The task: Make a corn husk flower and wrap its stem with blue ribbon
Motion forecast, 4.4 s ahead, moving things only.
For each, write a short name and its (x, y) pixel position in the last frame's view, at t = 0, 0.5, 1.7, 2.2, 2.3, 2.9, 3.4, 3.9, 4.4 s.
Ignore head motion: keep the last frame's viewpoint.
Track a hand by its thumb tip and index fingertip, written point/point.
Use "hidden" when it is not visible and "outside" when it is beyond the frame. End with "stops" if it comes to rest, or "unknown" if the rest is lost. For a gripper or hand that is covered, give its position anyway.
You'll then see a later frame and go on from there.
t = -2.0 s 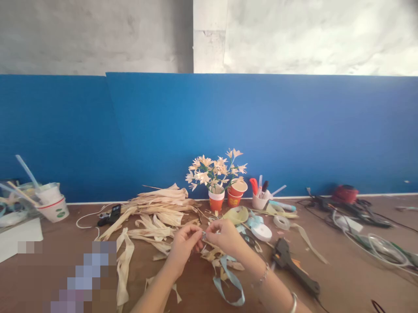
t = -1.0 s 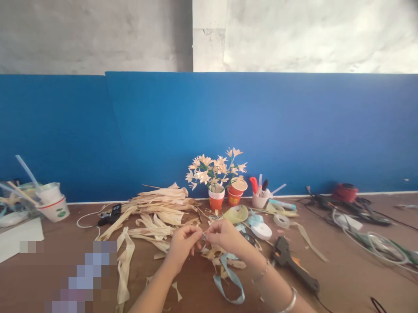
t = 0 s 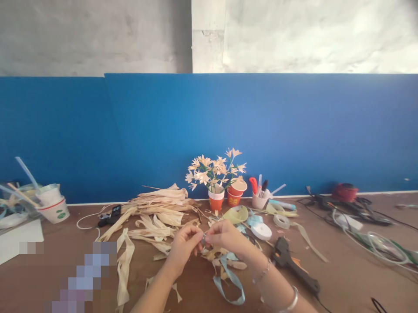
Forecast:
corn husk flower on a thin stem: (203, 239) (204, 239) (204, 235) (210, 253) (212, 256) (211, 251) (206, 247) stops
left hand: (205, 233)/(202, 237) (207, 236)/(204, 241) (202, 232)/(203, 237) (208, 239)/(206, 247) (209, 243)/(206, 251) (212, 245)/(211, 245) (211, 240)/(211, 237) (208, 235)/(210, 241) (209, 236)/(209, 239)
right hand: (206, 239)/(206, 244) (211, 243)/(210, 251) (207, 235)/(205, 241) (206, 237)/(200, 230) (204, 243)/(199, 240) (208, 231)/(209, 235) (206, 235)/(205, 234) (208, 234)/(209, 237) (205, 232)/(210, 236)

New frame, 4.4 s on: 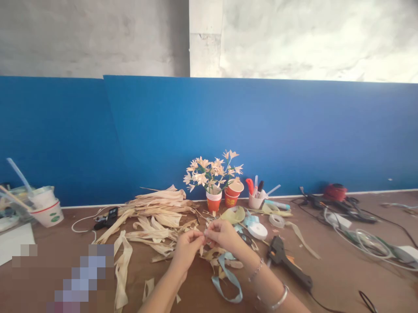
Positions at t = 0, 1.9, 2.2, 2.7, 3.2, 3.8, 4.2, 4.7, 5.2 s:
corn husk flower on a thin stem: (203, 245) (207, 253) stops
black hot glue gun: (285, 260) (232, 249) (231, 251) (231, 250) (231, 250) (231, 251) (230, 250) (230, 251) (241, 243)
left hand: (207, 236)/(207, 240) (211, 244)/(210, 247) (211, 244)/(209, 247) (211, 245)/(210, 248) (212, 245)/(210, 248) (211, 245)/(209, 248) (212, 245)/(210, 248) (213, 245)/(210, 249) (211, 249)/(211, 252)
right hand: (204, 233)/(208, 236) (227, 253)/(230, 254) (229, 255)/(231, 257) (230, 254)/(229, 255) (231, 255)/(231, 256) (232, 255)/(231, 257) (233, 256)/(232, 257) (231, 255)/(232, 257) (233, 245)/(234, 247)

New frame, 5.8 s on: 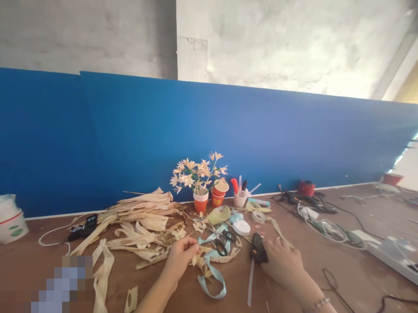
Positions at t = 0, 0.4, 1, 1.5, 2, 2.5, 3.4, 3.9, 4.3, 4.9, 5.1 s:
left hand: (201, 243)/(199, 247) (201, 245)/(199, 249) (190, 243)/(195, 243) (191, 242)/(193, 246) (191, 242)/(192, 246) stops
right hand: (266, 256)/(263, 246) (202, 249)/(192, 236) (194, 238)/(197, 244) (194, 238)/(196, 244) (193, 237)/(196, 244) (194, 239)/(197, 245) (195, 243)/(200, 249) (196, 242)/(199, 247) (196, 244)/(197, 248) (194, 239)/(195, 243) (197, 238)/(197, 245)

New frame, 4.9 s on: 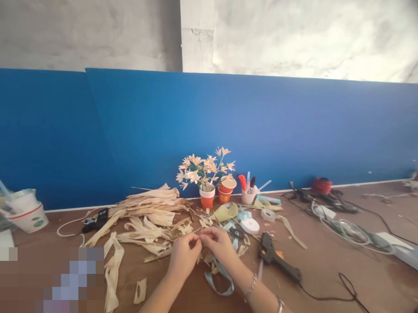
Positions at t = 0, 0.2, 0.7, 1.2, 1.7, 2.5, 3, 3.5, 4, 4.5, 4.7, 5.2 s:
corn husk flower on a thin stem: (201, 251) (202, 253) (201, 250) (198, 242) (196, 239) (196, 238) (197, 238) (196, 236) (195, 236) (195, 236) (196, 237) (195, 241)
light blue ribbon: (219, 266) (219, 266) (216, 262) (217, 259) (217, 258) (219, 266) (220, 268) (220, 268) (220, 272) (220, 274) (221, 275) (222, 278)
black-handled scissors: (236, 233) (236, 233) (236, 233) (232, 232) (230, 234) (210, 250) (205, 245) (203, 244) (201, 247) stops
left hand: (199, 239)/(202, 248) (201, 240)/(204, 249) (202, 239)/(203, 244) (200, 237)/(201, 238) (195, 232)/(195, 228) (194, 232)/(191, 226) (194, 230)/(193, 230) (192, 228)/(192, 226) (190, 227)/(192, 223) (190, 227)/(189, 231) (191, 228)/(191, 231) (190, 229)/(191, 228)
right hand: (201, 236)/(201, 240) (203, 235)/(204, 242) (212, 226)/(209, 231) (238, 239)/(231, 232) (233, 242)/(230, 242) (206, 254)/(203, 245) (207, 250)/(201, 243) (200, 251)/(197, 242) (194, 251)/(195, 247) (195, 251)/(195, 245) stops

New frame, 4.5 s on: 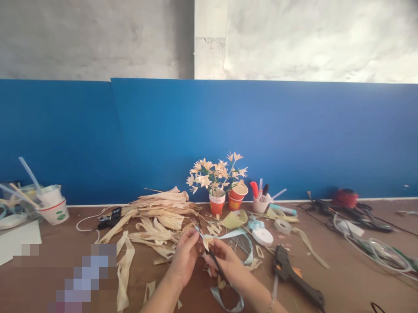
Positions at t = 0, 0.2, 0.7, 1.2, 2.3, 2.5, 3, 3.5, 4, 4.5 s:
corn husk flower on a thin stem: (205, 243) (206, 243) (204, 247) (204, 248) (205, 250) (206, 251) (206, 252) (204, 255) (204, 258) (202, 254)
light blue ribbon: (231, 286) (232, 287) (234, 289) (236, 289) (236, 282) (235, 280) (235, 279) (231, 271) (229, 264) (236, 219)
left hand: (199, 233)/(199, 236) (201, 234)/(201, 236) (199, 234)/(201, 233) (201, 234)/(202, 234) (201, 237)/(201, 237) (202, 238)/(202, 239) (202, 241)/(202, 239) (201, 243)/(202, 239) (201, 243)/(202, 240) (199, 240)/(200, 238)
right hand: (204, 258)/(204, 252) (204, 257)/(206, 252) (205, 259)/(205, 249) (208, 259)/(205, 248) (211, 260)/(208, 248) (213, 260)/(209, 249) (211, 263)/(210, 250) (210, 267)/(209, 256) (209, 270)/(208, 259) (209, 273)/(208, 258)

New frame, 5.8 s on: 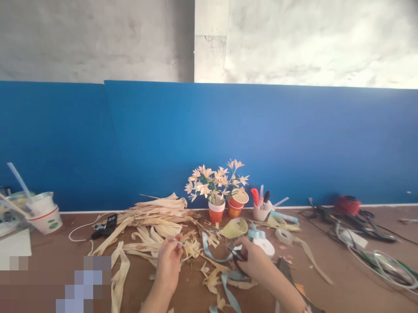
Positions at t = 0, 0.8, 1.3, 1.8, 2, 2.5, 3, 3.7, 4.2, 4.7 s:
corn husk flower on a thin stem: (189, 248) (199, 255) (200, 258) (204, 258) (203, 257) (209, 237) (212, 239) stops
light blue ribbon: (225, 280) (225, 280) (225, 280) (225, 280) (225, 280) (225, 280) (227, 290) (232, 305) (228, 300) outside
black-handled scissors: (237, 256) (239, 264) (238, 266) (242, 260) stops
left hand: (181, 241)/(176, 242) (194, 242)/(195, 249) (192, 240)/(195, 252) (199, 244)/(199, 254) (200, 245)/(199, 254) (192, 241)/(187, 235) (192, 244)/(191, 241) (194, 254)/(201, 252) (190, 262)/(201, 256) (189, 252)/(196, 249)
right hand: (237, 263)/(234, 248) (248, 278)/(236, 256) (247, 276)/(236, 256) (222, 259)/(220, 261) (203, 262)/(202, 262) (213, 235)/(213, 234) (208, 261)/(205, 263) (229, 287)/(223, 288) (217, 279)/(210, 281) (222, 308)/(227, 309)

